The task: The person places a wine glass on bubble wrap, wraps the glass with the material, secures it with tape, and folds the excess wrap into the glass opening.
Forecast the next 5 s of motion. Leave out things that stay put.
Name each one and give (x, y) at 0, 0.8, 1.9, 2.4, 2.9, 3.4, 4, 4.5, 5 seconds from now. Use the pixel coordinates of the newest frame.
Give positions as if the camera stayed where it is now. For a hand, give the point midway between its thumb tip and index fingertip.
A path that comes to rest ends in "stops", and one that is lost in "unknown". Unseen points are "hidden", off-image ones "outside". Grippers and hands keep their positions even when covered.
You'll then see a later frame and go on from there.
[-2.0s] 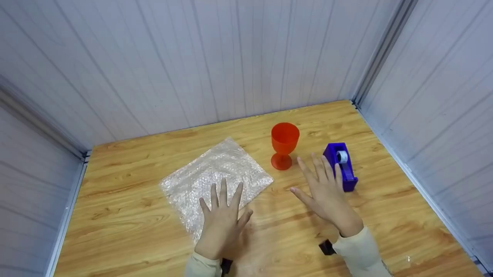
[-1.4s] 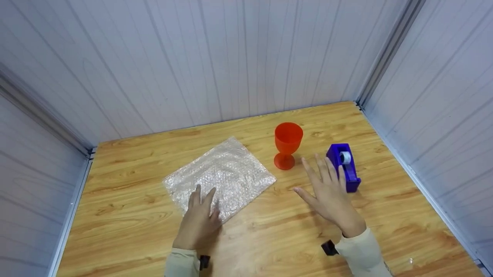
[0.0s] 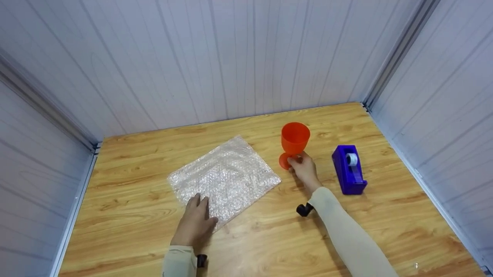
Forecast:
orange plastic wine glass: (293, 145) (297, 149) (321, 157) (308, 148) (301, 147) (296, 147) (279, 150) (252, 161) (224, 173)
clear bubble wrap sheet: (223, 182) (224, 183) (248, 189) stops
left hand: (209, 206) (209, 207) (225, 209) (225, 210) (224, 210) (224, 211) (208, 204) (202, 204) (201, 205)
right hand: (287, 154) (292, 159) (312, 169) (302, 161) (295, 159) (292, 160) (277, 168) (253, 180) (226, 191)

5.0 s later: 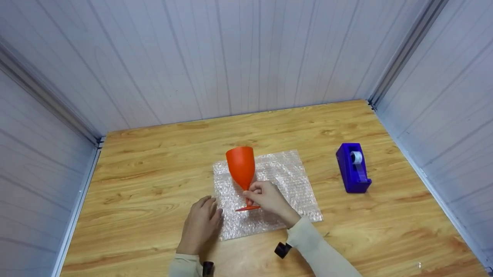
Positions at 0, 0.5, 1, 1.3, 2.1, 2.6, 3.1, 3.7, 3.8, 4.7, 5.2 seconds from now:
orange plastic wine glass: (243, 175) (230, 184) (228, 185) (229, 185) (229, 185) (230, 185) (231, 184) (235, 184) (235, 184) (239, 184) (240, 184)
left hand: (215, 203) (213, 202) (212, 195) (216, 186) (219, 177) stops
right hand: (242, 194) (228, 201) (226, 202) (227, 202) (228, 201) (228, 185) (230, 180) (237, 177) (239, 177) (242, 176) (244, 176)

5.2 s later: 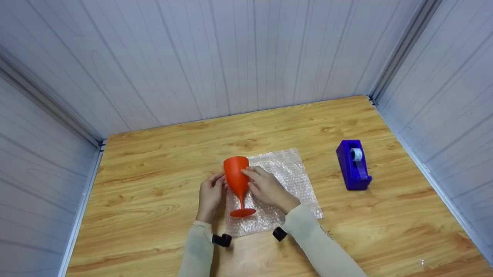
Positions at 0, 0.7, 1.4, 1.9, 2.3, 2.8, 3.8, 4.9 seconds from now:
orange plastic wine glass: (239, 183) (242, 182) (245, 182) (247, 181) (249, 181) (253, 181) (255, 181) (258, 181)
left hand: (221, 174) (227, 174) (230, 172) (235, 170) (237, 169) (242, 168) (246, 168) (250, 166)
right hand: (242, 175) (244, 173) (248, 172) (250, 171) (252, 171) stops

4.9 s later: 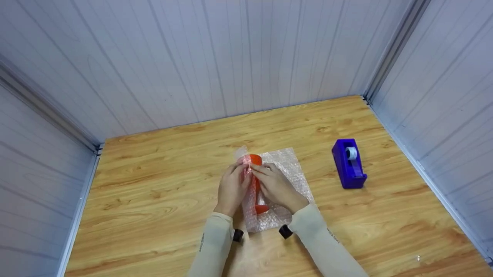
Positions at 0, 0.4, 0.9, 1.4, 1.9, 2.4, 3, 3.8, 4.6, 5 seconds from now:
orange plastic wine glass: (255, 181) (256, 181) (256, 181) (256, 181) (257, 180) (260, 180) (261, 180) (264, 180) stops
left hand: (246, 167) (247, 166) (247, 166) (247, 166) (245, 166) (251, 166) (248, 166) (255, 165) stops
right hand: (252, 173) (252, 174) (254, 173) (255, 173) (257, 174) (261, 171) (263, 171) (267, 171) stops

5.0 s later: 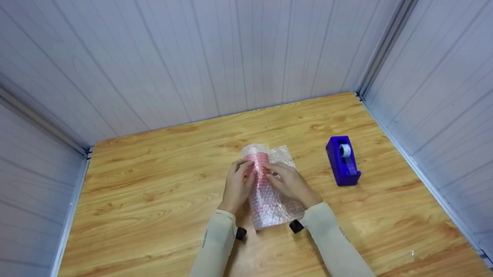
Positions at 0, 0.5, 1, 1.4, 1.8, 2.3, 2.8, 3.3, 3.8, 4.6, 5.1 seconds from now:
left hand: (252, 165) (252, 165) (249, 164) (249, 163) (250, 163) (254, 163) (256, 162) (259, 162) (257, 162) (259, 163) (262, 163)

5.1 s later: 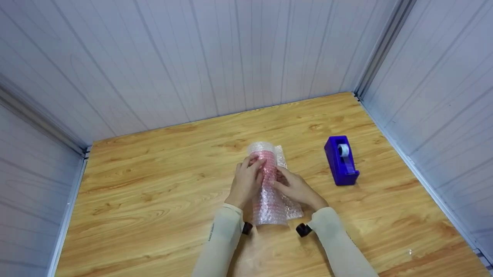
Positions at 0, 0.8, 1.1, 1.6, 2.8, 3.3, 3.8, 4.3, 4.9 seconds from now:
orange plastic wine glass: (266, 178) (268, 178) (269, 178) (270, 177) (271, 178) (272, 178) (274, 177) stops
left hand: (261, 163) (262, 166) (265, 166) (268, 166) (271, 166) stops
right hand: (269, 173) (271, 173) (273, 173) (277, 170) (278, 168) (278, 168) (280, 167) stops

